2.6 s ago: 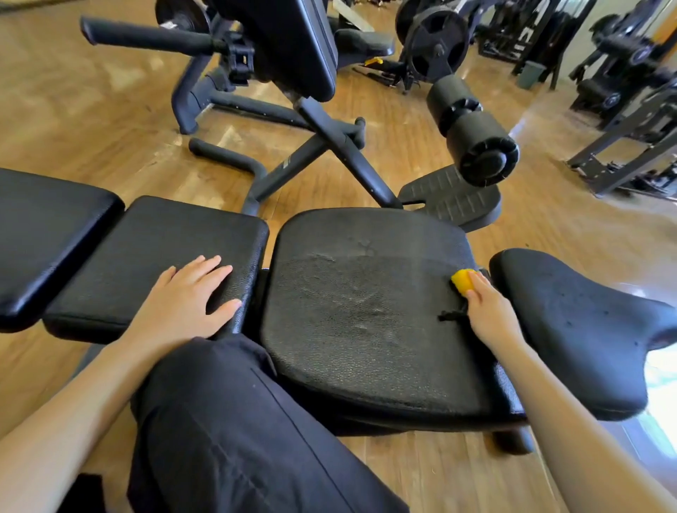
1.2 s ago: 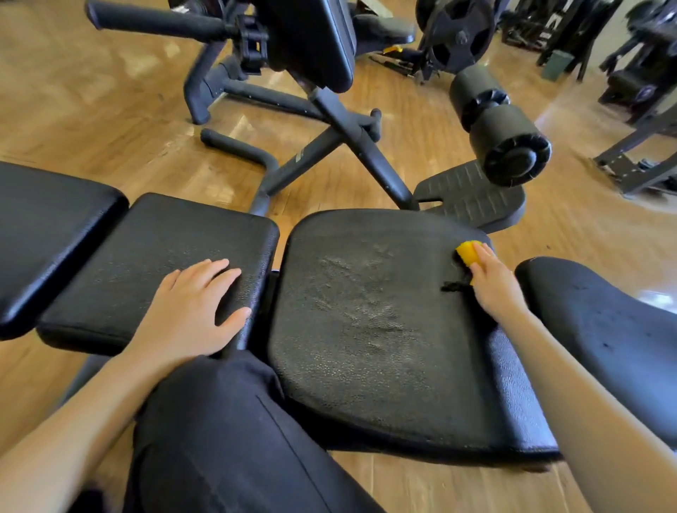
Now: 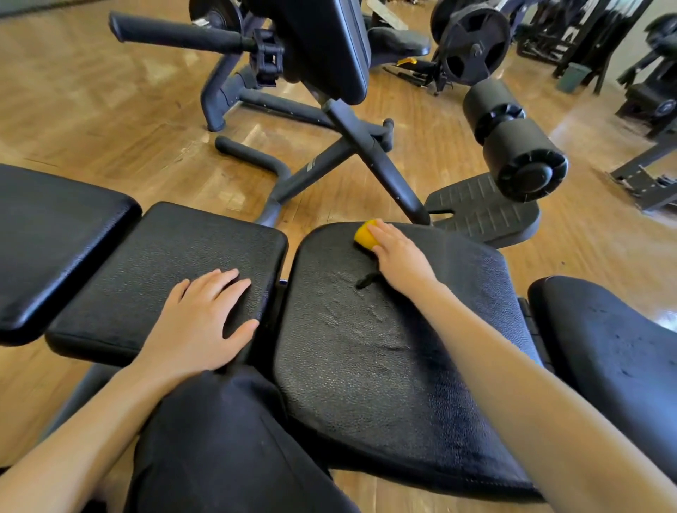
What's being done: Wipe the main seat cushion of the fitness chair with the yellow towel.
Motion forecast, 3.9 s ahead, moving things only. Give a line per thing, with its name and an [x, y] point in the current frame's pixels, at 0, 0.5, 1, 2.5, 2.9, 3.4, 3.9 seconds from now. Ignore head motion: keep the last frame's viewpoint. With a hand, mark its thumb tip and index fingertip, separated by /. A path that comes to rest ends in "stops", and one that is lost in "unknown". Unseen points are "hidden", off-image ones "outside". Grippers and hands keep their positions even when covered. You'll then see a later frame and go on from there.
yellow towel: [368, 235] [513, 278] [507, 285] [524, 392] [497, 290] [463, 231] [447, 225]
right hand: [375, 244]/[370, 221] [514, 285]/[512, 266] [508, 293]/[510, 274] [530, 406]/[526, 369] [501, 303]/[500, 290] [464, 225]/[466, 236] [449, 218]/[446, 231]

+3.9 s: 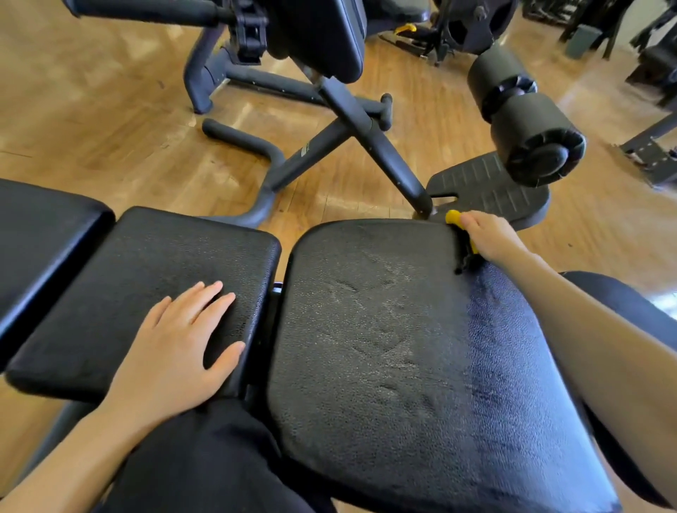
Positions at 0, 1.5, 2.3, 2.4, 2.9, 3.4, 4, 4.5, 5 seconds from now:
yellow towel: [456, 220] [305, 221] [284, 295] [283, 298] [258, 412] [253, 395] [266, 384] [282, 304] [282, 277]
left hand: [238, 343]/[226, 302] [239, 340]/[228, 300] [238, 342]/[229, 305] [238, 342]/[230, 301] [225, 370]/[228, 299] [205, 386]/[215, 313] [215, 369]/[213, 312] [249, 359]/[229, 299] [244, 343]/[234, 295]
right hand: [458, 212]/[455, 226] [304, 215]/[313, 227] [271, 296]/[273, 291] [273, 302]/[272, 294] [256, 430]/[249, 403] [250, 385]/[242, 368] [268, 395]/[260, 352] [284, 314]/[279, 280] [285, 286]/[283, 256]

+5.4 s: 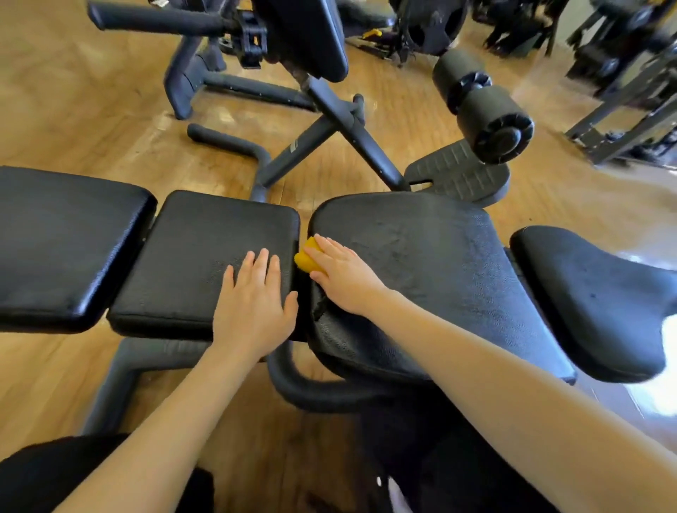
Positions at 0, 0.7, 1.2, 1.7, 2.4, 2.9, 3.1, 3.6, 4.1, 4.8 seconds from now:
yellow towel: [309, 256] [330, 339] [320, 356] [340, 366] [384, 376] [475, 380] [415, 380] [538, 380] [529, 381] [489, 349]
left hand: [295, 289]/[274, 252] [302, 286]/[273, 258] [322, 396]/[322, 313] [354, 393]/[345, 303] [400, 407]/[372, 307] [416, 403]/[408, 316] [418, 404]/[408, 315] [421, 400]/[411, 313] [425, 388]/[411, 312] [451, 393]/[412, 311]
right hand: [311, 269]/[306, 240] [332, 348]/[314, 327] [323, 395]/[312, 370] [341, 402]/[340, 352] [390, 406]/[382, 358] [472, 406]/[468, 356] [419, 405]/[409, 361] [524, 401]/[531, 349] [519, 401]/[516, 347] [492, 354]/[487, 315]

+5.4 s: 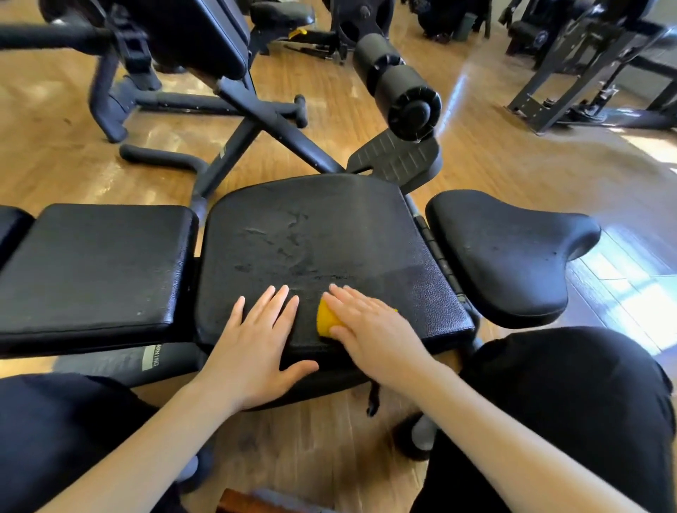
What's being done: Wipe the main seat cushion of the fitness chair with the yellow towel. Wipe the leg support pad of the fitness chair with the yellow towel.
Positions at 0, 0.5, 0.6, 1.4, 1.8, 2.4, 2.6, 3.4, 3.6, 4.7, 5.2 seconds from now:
yellow towel: [329, 317] [396, 304] [398, 308] [465, 250] [437, 206] [465, 255] [490, 288] [454, 202] [449, 193] [514, 291] [491, 229]
left hand: [320, 358]/[294, 292] [334, 309]/[310, 272] [351, 290]/[327, 258] [407, 248]/[387, 218] stops
right hand: [327, 321]/[320, 285] [378, 311]/[389, 271] [388, 320]/[384, 279] [463, 254]/[469, 236] [434, 209]/[435, 194] [467, 272]/[465, 250] [490, 302]/[483, 283] [462, 203]/[455, 191] [459, 193]/[453, 188] [512, 307]/[517, 283] [498, 235]/[491, 225]

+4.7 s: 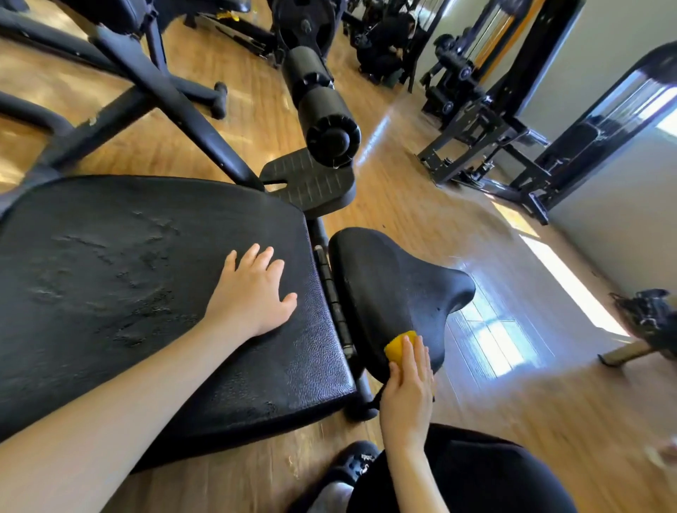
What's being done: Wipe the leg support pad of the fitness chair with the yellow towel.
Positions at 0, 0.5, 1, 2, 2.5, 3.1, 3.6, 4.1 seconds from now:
yellow towel: [400, 348] [388, 277] [379, 235] [416, 295] [423, 254] [422, 325] [445, 271] [450, 270]
right hand: [396, 366]/[404, 338] [394, 284]/[388, 272] [382, 236]/[382, 226] [416, 299]/[415, 287] [431, 258]/[423, 255] [420, 336]/[425, 315] [450, 281]/[448, 271] [451, 278]/[450, 268]

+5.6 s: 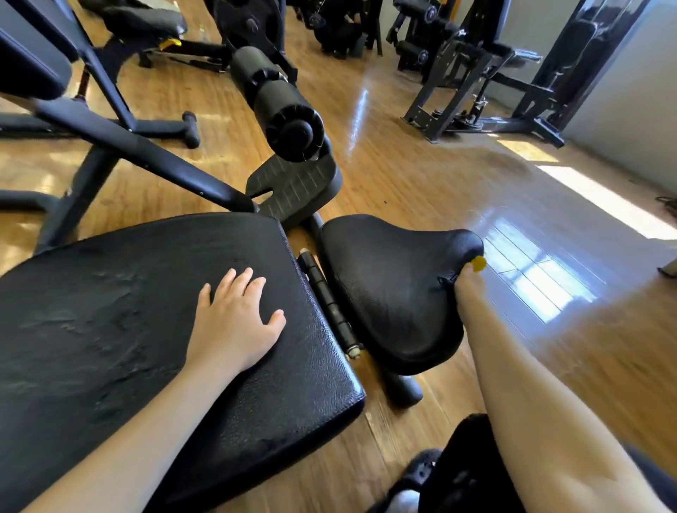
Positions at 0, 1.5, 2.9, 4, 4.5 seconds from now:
yellow towel: [478, 263] [381, 335] [332, 214] [375, 210] [369, 210]
right hand: [470, 256]/[461, 266] [378, 352]/[366, 328] [324, 216]/[324, 213] [368, 212]/[381, 228] [367, 213]/[364, 212]

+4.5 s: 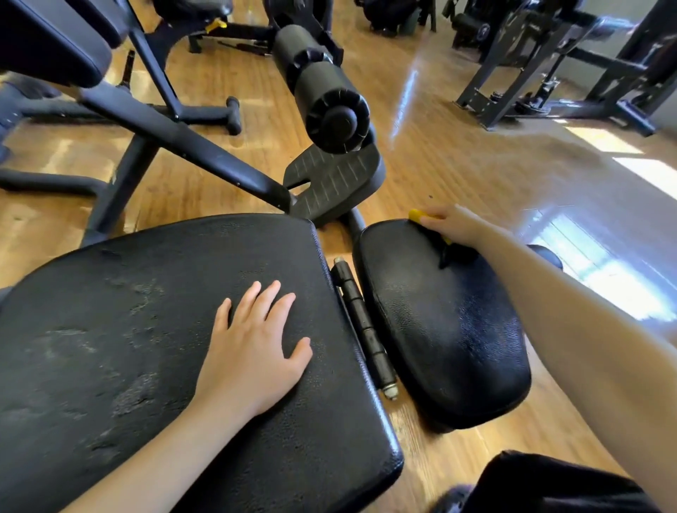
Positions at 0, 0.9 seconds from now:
yellow towel: [418, 216] [566, 268]
right hand: [415, 219]/[412, 217] [566, 266]/[564, 260]

